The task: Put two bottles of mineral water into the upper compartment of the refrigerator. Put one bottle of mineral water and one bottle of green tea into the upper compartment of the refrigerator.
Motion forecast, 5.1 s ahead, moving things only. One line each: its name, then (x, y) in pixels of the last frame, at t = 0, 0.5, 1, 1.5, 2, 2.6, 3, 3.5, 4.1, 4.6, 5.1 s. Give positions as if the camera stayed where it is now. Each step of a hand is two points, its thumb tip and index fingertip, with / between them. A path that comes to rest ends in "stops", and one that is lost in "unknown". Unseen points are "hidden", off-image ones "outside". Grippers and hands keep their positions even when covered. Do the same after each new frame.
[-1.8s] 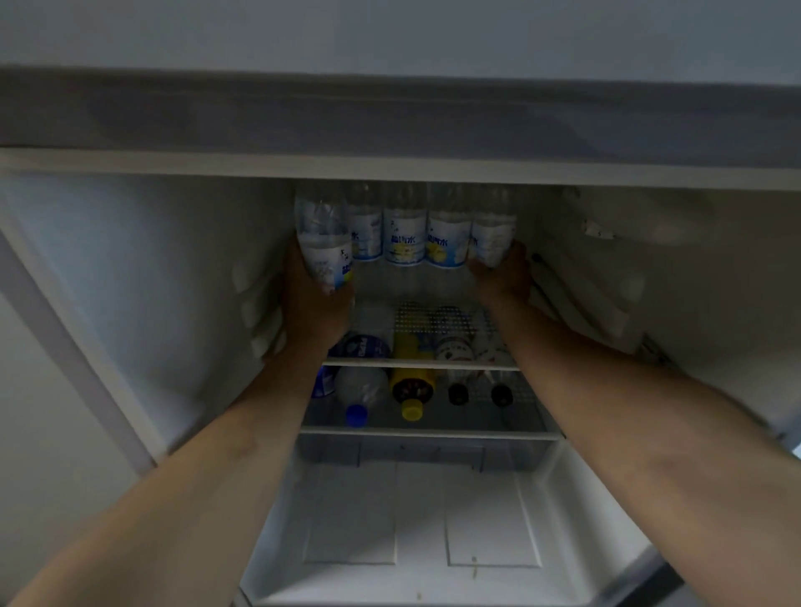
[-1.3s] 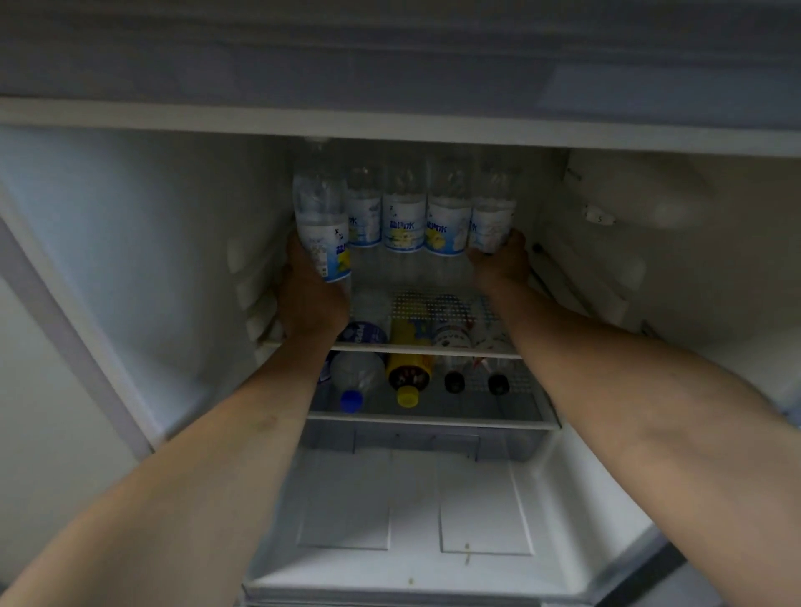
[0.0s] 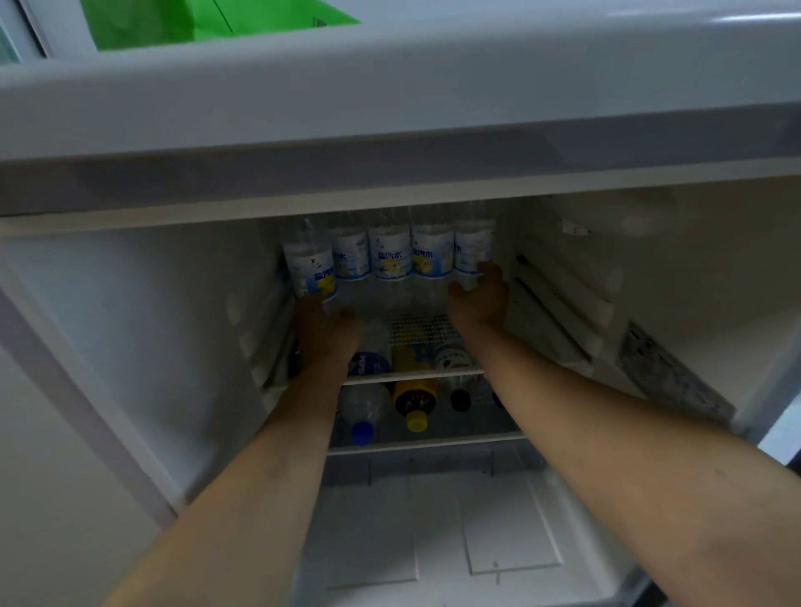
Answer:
left hand: (346, 307)/(340, 294) (304, 360)/(302, 347) (298, 409)/(296, 393) (409, 449)/(418, 455) outside outside outside outside outside outside outside
right hand: (454, 282)/(478, 265) (332, 300)/(320, 296) (347, 313)/(341, 311) (512, 416)/(518, 445) outside unknown

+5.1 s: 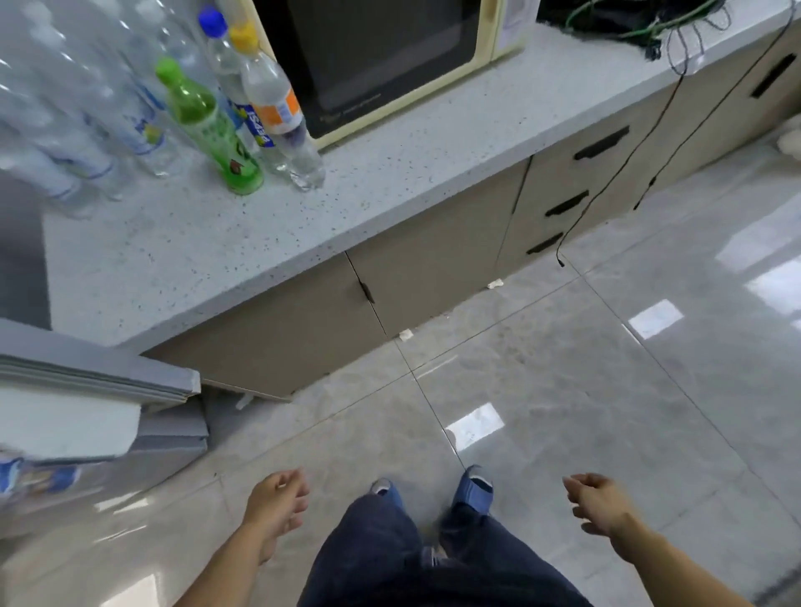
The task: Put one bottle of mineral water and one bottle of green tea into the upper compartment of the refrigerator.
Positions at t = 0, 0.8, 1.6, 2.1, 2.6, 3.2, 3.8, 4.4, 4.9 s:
clear mineral water bottle: (125, 115) (125, 115) (125, 115) (135, 130) (145, 197) (161, 220) (178, 252) (262, 450) outside
green tea bottle: (213, 131) (213, 131) (221, 158) (211, 147) (218, 162) (244, 192) (256, 206) (290, 326) (213, 554)
left hand: (298, 471)/(299, 480) (247, 352)/(253, 353) (95, 83)/(48, 67) (85, 56)/(62, 41) (73, 125)/(19, 95) (156, 183)/(94, 181) (188, 222)/(147, 222) (231, 431)/(234, 424) outside
right hand: (566, 485)/(568, 495) (327, 258)/(330, 262) (160, 87)/(150, 82) (164, 92)/(150, 83) (161, 109)/(150, 91) (178, 187)/(199, 133) (215, 209)/(219, 168) (249, 317)/(248, 311) outside

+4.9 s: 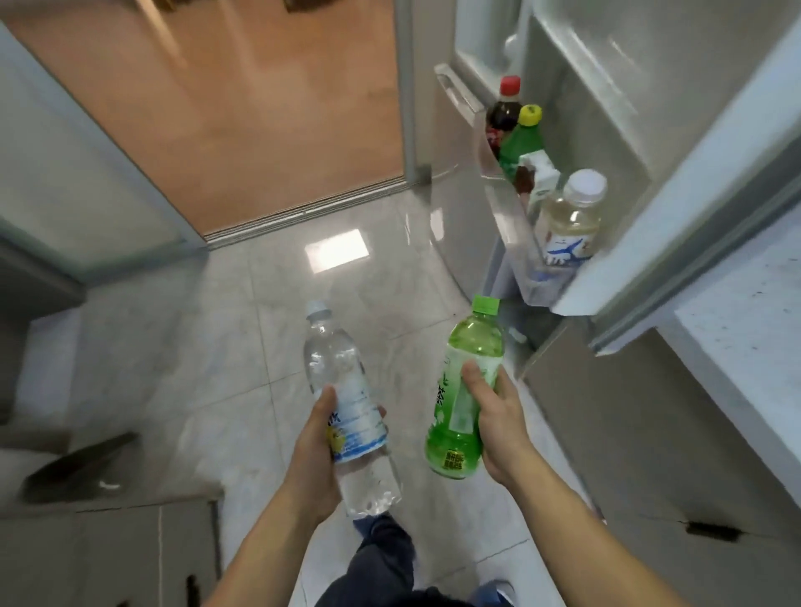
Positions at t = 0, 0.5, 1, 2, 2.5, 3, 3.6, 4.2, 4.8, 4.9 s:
clear mineral water bottle: (348, 413) (258, 301) (295, 162) (381, 15) outside outside outside outside outside outside
green tea bottle: (464, 390) (331, 285) (342, 129) (399, 15) outside outside outside outside outside outside
left hand: (333, 392)/(376, 405) (240, 280)/(277, 296) (281, 135)/(309, 172) (382, 1)/(396, 20) outside outside outside outside outside outside
right hand: (463, 363)/(458, 360) (329, 264)/(337, 278) (349, 102)/(339, 147) outside/(416, 30) outside outside outside outside outside outside

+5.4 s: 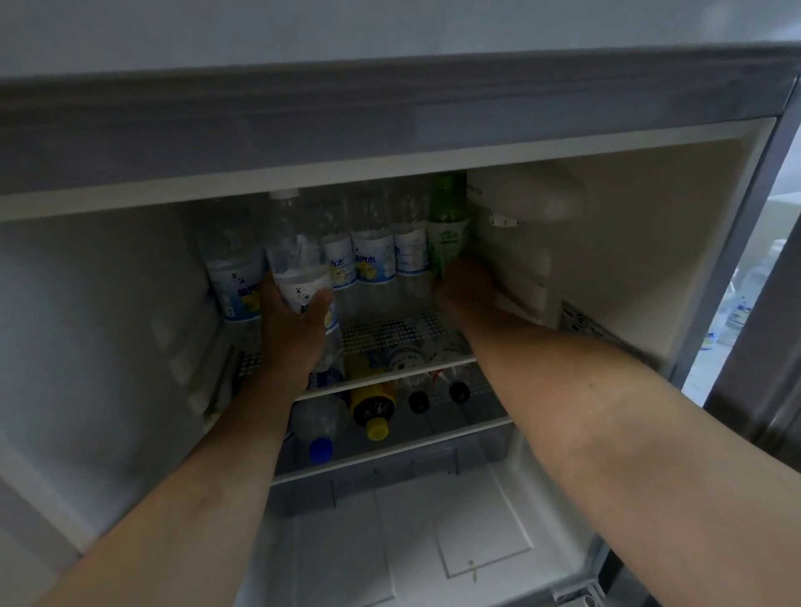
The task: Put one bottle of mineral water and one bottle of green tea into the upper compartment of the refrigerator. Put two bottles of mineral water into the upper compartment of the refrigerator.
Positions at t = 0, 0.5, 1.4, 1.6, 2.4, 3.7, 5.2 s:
clear mineral water bottle: (234, 283) (234, 283) (234, 283) (237, 285) (219, 289) hidden hidden
left hand: (324, 289)/(282, 261) (328, 294)/(286, 268) (288, 312)/(271, 279) (241, 337)/(237, 319) (231, 369)/(217, 345) outside outside
right hand: (436, 273)/(457, 265) (441, 278)/(452, 278) (321, 330)/(347, 298) (297, 332)/(326, 305) (287, 317)/(320, 293) unknown

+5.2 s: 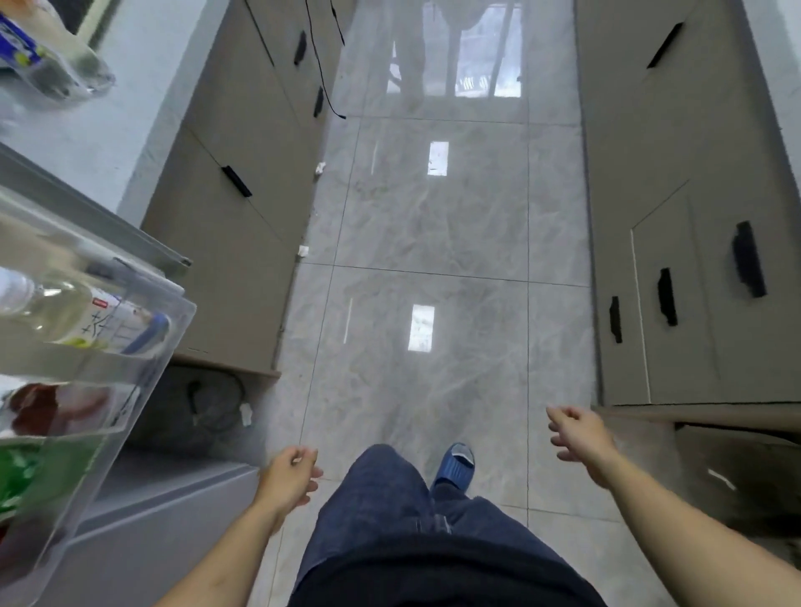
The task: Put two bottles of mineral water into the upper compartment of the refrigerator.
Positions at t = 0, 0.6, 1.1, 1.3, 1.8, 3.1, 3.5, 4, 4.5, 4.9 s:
clear mineral water bottle: hidden hidden outside outside outside outside outside outside outside (17, 208)
clear mineral water bottle: hidden outside outside outside outside outside outside outside outside (54, 127)
left hand: (310, 450)/(313, 463) (295, 313)/(302, 320) (279, 242)/(289, 248) (287, 247)/(298, 255) (277, 246)/(287, 238) outside outside outside outside (8, 120)/outside
right hand: (548, 409)/(549, 423) (483, 247)/(490, 260) (446, 168)/(460, 175) (403, 130)/(413, 136) (288, 125)/(300, 130) outside outside outside outside (8, 90)/outside

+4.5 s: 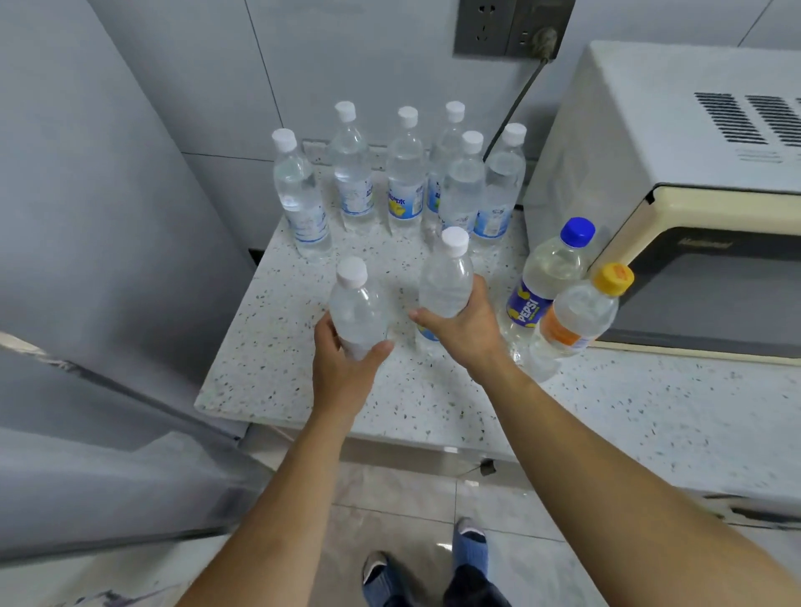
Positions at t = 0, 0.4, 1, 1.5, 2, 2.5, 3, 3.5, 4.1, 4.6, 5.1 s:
clear mineral water bottle: (358, 313) (351, 335) (349, 543) outside outside outside outside outside outside outside outside
clear mineral water bottle: (444, 285) (463, 331) (491, 475) outside outside outside outside outside outside outside outside
left hand: (394, 341)/(346, 310) (388, 363)/(347, 335) outside/(380, 570) outside outside unknown
right hand: (410, 309)/(452, 274) (425, 357)/(471, 320) (519, 523)/(494, 481) outside outside outside outside outside outside outside outside

